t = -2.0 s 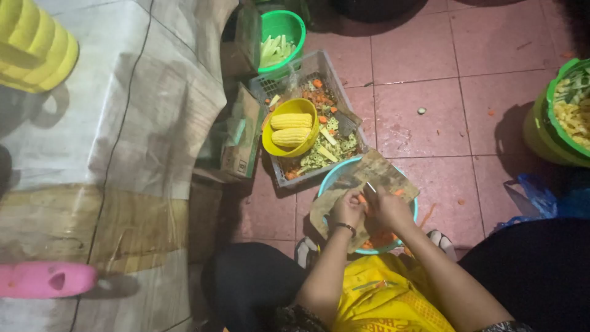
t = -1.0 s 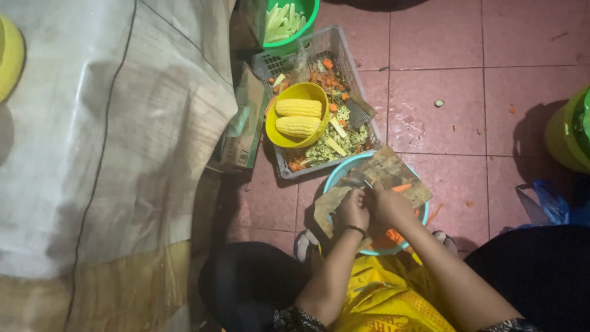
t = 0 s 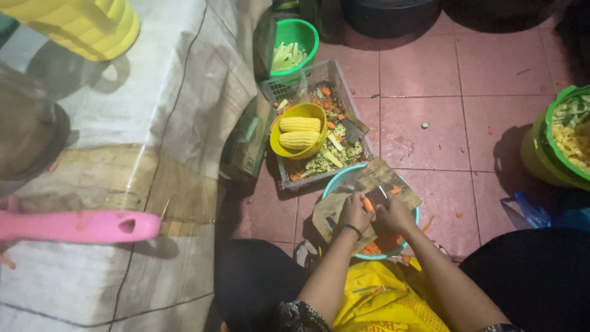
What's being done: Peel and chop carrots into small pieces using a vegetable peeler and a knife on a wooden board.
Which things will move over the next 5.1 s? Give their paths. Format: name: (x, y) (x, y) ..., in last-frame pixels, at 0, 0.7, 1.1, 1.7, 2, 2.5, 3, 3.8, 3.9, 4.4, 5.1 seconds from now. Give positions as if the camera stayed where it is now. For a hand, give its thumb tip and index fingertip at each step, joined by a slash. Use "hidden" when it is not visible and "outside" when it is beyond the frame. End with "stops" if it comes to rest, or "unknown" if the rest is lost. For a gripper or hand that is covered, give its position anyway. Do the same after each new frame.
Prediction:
knife: (381, 193) (382, 190) (382, 190) (367, 194) (363, 195) (361, 193) (387, 182) (369, 196) (370, 197) (367, 196) (363, 199)
wooden cutting board: (367, 200) (367, 200) (367, 200) (367, 200) (367, 200) (367, 200) (353, 200) (365, 198) stops
thick carrot piece: (367, 205) (366, 202) (358, 202) (364, 212) (364, 212) (365, 213) (365, 213) (359, 214) stops
left hand: (377, 210)/(362, 197) (371, 202)/(360, 196) (362, 199)/(358, 192) (354, 196)/(359, 197) (358, 203)/(355, 203) (356, 202)/(357, 199) (356, 209)/(366, 203) (361, 218)/(363, 209) (361, 217)/(362, 208) (361, 216)/(361, 198) (353, 215)/(357, 212)
right hand: (379, 207)/(384, 194) (377, 203)/(380, 183) (378, 201)/(382, 185) (374, 208)/(373, 191) (368, 209)/(373, 196) (365, 206)/(369, 201) (385, 196)/(392, 174) (376, 212)/(380, 202) (368, 211)/(378, 205) (372, 208)/(378, 204) (368, 214)/(374, 207)

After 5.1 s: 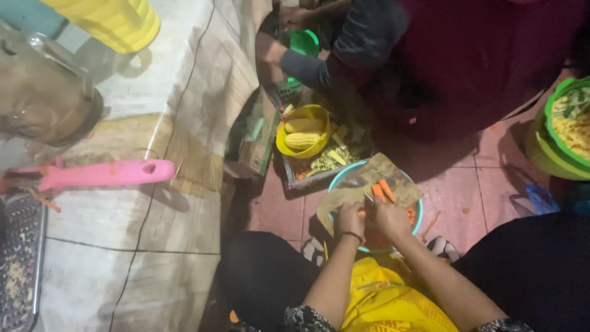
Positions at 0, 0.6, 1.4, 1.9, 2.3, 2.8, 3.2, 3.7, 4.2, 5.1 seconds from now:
knife: (369, 198) (366, 202) (364, 204) (413, 176) (415, 177) (385, 196) (373, 195) (363, 187) (361, 192) (391, 181)
wooden cutting board: (369, 195) (369, 195) (369, 195) (357, 200) (363, 197) (369, 196) stops
thick carrot piece: (361, 214) hidden hidden (370, 211) (379, 201) (363, 210) (361, 206) hidden hidden (367, 200)
left hand: (359, 214)/(364, 211) (360, 211)/(364, 210) (356, 209)/(356, 211) (368, 216)/(368, 203) (373, 202)/(377, 196) (362, 215)/(366, 205) (358, 204)/(353, 197) (359, 201)/(359, 196) (360, 195)/(363, 196) (363, 203)/(363, 196)
right hand: (374, 212)/(380, 205) (369, 211)/(376, 208) (367, 214)/(372, 207) (406, 187)/(414, 178) (411, 188)/(419, 181) (383, 206)/(393, 199) (372, 211)/(377, 203) (363, 195)/(371, 193) (365, 203)/(369, 198) (387, 196)/(396, 185)

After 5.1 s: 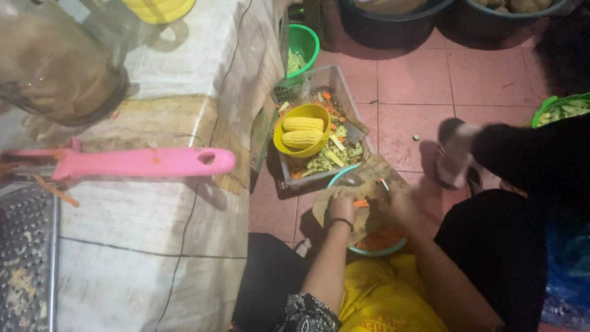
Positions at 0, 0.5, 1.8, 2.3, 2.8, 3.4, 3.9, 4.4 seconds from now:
knife: (383, 186) (373, 190) (364, 200) (364, 203) (359, 206) (386, 182) (413, 189) (404, 185)
thick carrot piece: (360, 204) (359, 206) hidden (355, 216) (353, 211) (352, 204) hidden hidden
left hand: (356, 207)/(357, 199) (360, 212)/(364, 202) (357, 207)/(358, 206) (352, 214)/(355, 212) (349, 217)/(351, 216) (340, 209)/(349, 194) (371, 207)/(379, 202) (381, 196)/(375, 178)
right hand: (380, 201)/(388, 190) (371, 196)/(377, 192) (370, 210)/(373, 206) (362, 211)/(369, 211) (364, 216)/(368, 212) (383, 194)/(388, 173) (411, 197)/(416, 186) (403, 196)/(406, 189)

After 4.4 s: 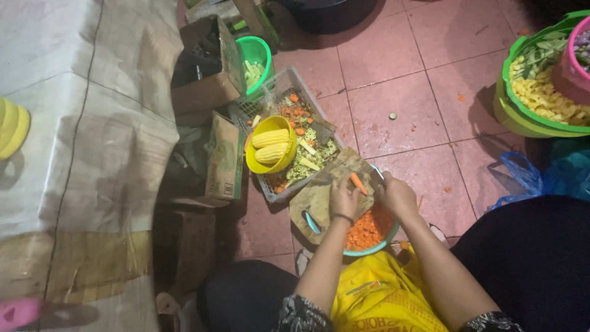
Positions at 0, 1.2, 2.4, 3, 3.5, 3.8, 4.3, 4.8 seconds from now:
knife: (378, 174) (345, 187) (349, 183) (340, 193) (350, 190) (358, 186) (355, 196) (349, 196)
tapered carrot piece: (359, 184) hidden (340, 202) (342, 206) (343, 210) (345, 213) (340, 214) (340, 215)
left hand: (359, 190)/(349, 173) (345, 196)/(340, 194) (341, 202)/(339, 196) (343, 202)/(341, 199) (341, 206)/(340, 205) (341, 211)/(341, 202) (344, 216)/(342, 207) (345, 217)/(347, 207)
right hand: (379, 186)/(382, 177) (346, 193)/(354, 191) (350, 194)/(353, 183) (347, 201)/(350, 196) (350, 203)/(351, 184) (358, 198)/(361, 173) (357, 207)/(359, 200) (350, 207)/(357, 200)

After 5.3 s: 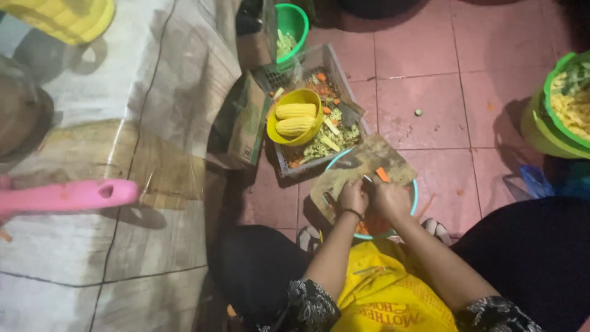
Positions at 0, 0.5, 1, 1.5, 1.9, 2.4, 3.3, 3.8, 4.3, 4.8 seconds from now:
knife: (367, 180) (368, 186) (367, 185) (395, 168) (411, 165) (397, 179) (385, 175) stops
wooden cutting board: (362, 178) (362, 178) (362, 178) (350, 185) (354, 184) (364, 177) stops
tapered carrot piece: hidden hidden hidden (371, 190) (378, 190) (388, 189) (371, 188) stops
left hand: (362, 191)/(362, 185) (359, 197)/(362, 194) (361, 198)/(361, 197) (363, 193)/(367, 182) (382, 197)/(386, 195) (377, 187)/(386, 178) (372, 189)/(372, 185) (374, 196)/(374, 189) (360, 185)/(361, 182) (371, 195)/(370, 183)
right hand: (375, 189)/(378, 188) (377, 194)/(378, 190) (375, 198)/(375, 190) (392, 179)/(398, 163) (409, 175)/(415, 166) (395, 185)/(402, 183) (388, 185)/(390, 179) (388, 186)/(389, 181) (390, 189)/(392, 191) (386, 186)/(392, 183)

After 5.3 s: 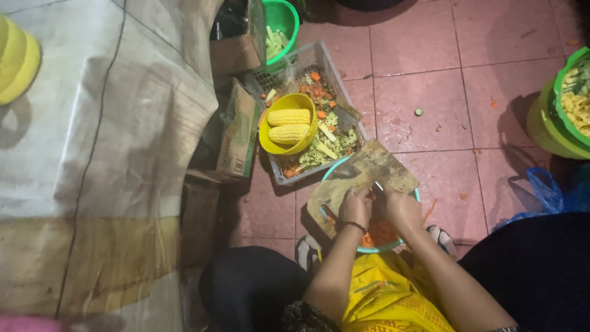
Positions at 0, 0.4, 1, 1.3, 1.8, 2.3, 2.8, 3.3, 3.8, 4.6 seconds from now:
knife: (378, 186) (380, 187) (362, 200) (361, 201) (377, 189) (371, 189) (364, 193) (372, 185) (387, 189) (357, 233)
left hand: (368, 201)/(371, 195) (366, 204)/(371, 197) (364, 202)/(361, 185) (362, 205)/(363, 189) (367, 205)/(366, 200) (364, 203)/(364, 202) (360, 197)/(360, 195) (367, 200)/(369, 192) (374, 222)/(379, 218) (348, 210)/(352, 181)
right hand: (385, 201)/(386, 179) (383, 196)/(387, 194) (374, 206)/(369, 195) (374, 207)/(365, 195) (379, 199)/(388, 195) (382, 201)/(384, 195) (371, 202)/(376, 201) (380, 198)/(383, 189) (400, 192)/(397, 189) (359, 245)/(362, 236)

